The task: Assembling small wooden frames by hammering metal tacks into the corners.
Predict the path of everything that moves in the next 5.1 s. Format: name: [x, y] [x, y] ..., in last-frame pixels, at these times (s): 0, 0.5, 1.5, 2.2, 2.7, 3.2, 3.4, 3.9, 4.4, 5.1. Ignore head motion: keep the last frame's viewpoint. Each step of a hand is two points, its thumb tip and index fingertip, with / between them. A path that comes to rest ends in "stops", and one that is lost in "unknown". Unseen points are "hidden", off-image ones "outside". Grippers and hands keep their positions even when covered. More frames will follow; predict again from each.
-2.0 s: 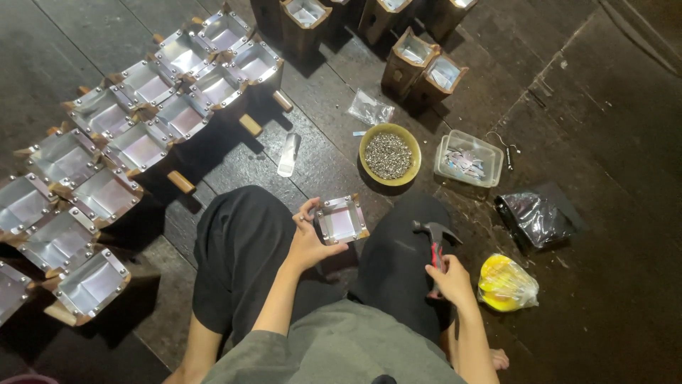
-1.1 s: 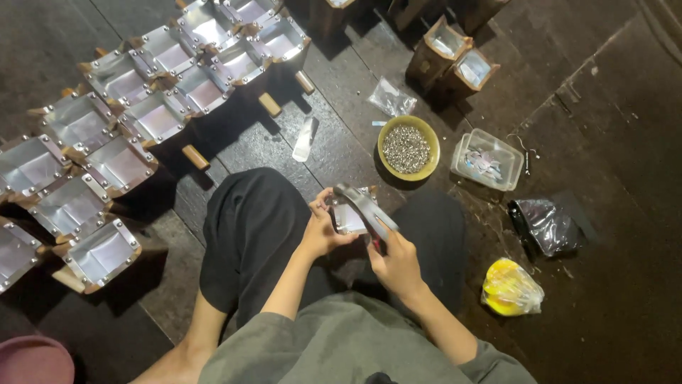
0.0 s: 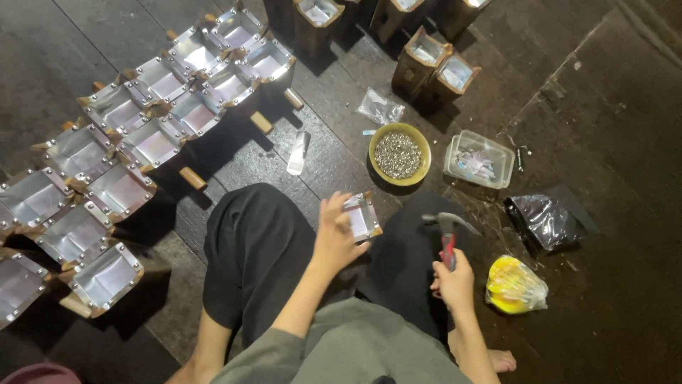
claw hammer with red and black handle: [449, 245] [454, 258] [462, 259] [453, 250] stops
wooden frame with metal tray: [358, 218] [336, 209] [177, 227] [156, 222] stops
wooden frame with metal tray: [453, 77] [453, 77] [453, 77] [453, 77] [471, 81] [471, 106] [444, 104] [342, 211] [349, 199] [351, 196]
left hand: [367, 243]/[348, 219] [341, 224]/[322, 195] [191, 251]/[145, 223] [253, 249]/[251, 251] unknown
right hand: [435, 264]/[439, 256] [445, 270]/[451, 273] [456, 273]/[467, 276] [449, 104]/[465, 78] [452, 92]/[460, 99] [471, 109]/[476, 111] [446, 124]/[447, 118] [368, 196]/[357, 193] [361, 191]/[359, 187] [366, 187]/[364, 185]

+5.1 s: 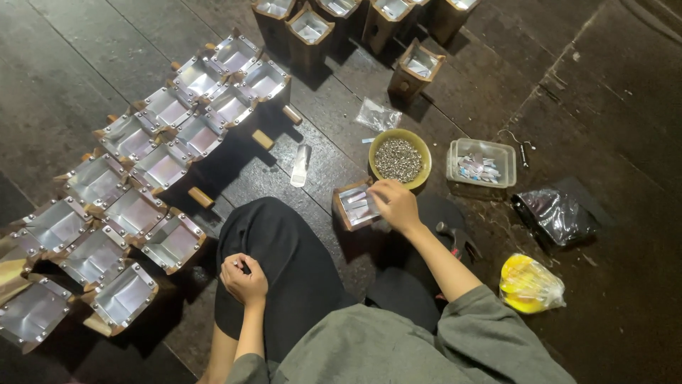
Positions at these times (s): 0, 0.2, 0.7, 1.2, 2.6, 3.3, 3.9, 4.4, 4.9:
claw hammer with red and black handle: [454, 247] [454, 247] [454, 247] [454, 247] [454, 247] [454, 247] [454, 247] [457, 258] [451, 215]
wooden frame with metal tray: [358, 206] [357, 207] [356, 204] [356, 202] [347, 207] [344, 202] stops
left hand: [246, 256]/[244, 266] [246, 257]/[243, 266] [327, 237]/[321, 232] [363, 223]/[352, 224] [356, 215]/[346, 214] [365, 199]/[362, 195] [366, 199]/[365, 193] [367, 200]/[368, 193] [369, 205]/[371, 202]
right hand: [372, 197]/[370, 195] [378, 194]/[375, 192] [365, 218]/[367, 216] [367, 220]/[367, 215] [357, 212]/[365, 200] [358, 212]/[366, 200] [359, 213]/[368, 200] [443, 265]/[457, 263] [438, 240]/[447, 217]

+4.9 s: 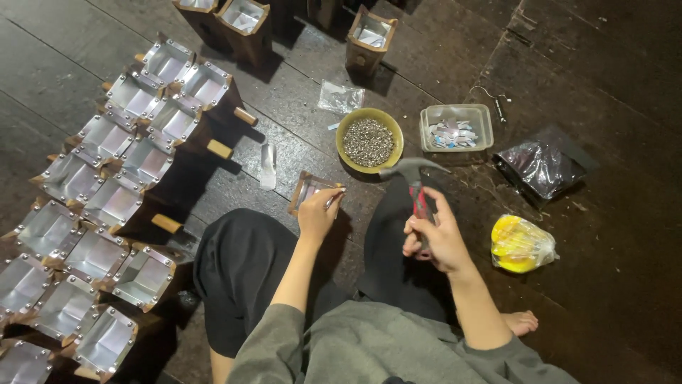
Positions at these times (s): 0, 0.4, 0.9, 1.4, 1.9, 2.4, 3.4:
claw hammer with red and black handle: [419, 201] [378, 203] [402, 206] [441, 240] [441, 226] [441, 226] hidden
left hand: [341, 196]/[342, 192] [340, 197]/[343, 193] [338, 197]/[341, 193] [339, 204]/[324, 174] [337, 198]/[319, 183] stops
right hand: [416, 222]/[422, 195] [376, 229]/[376, 205] [397, 228]/[398, 210] [435, 249]/[441, 249] [345, 192]/[346, 181] [378, 145]/[370, 147] [385, 157]/[386, 159]

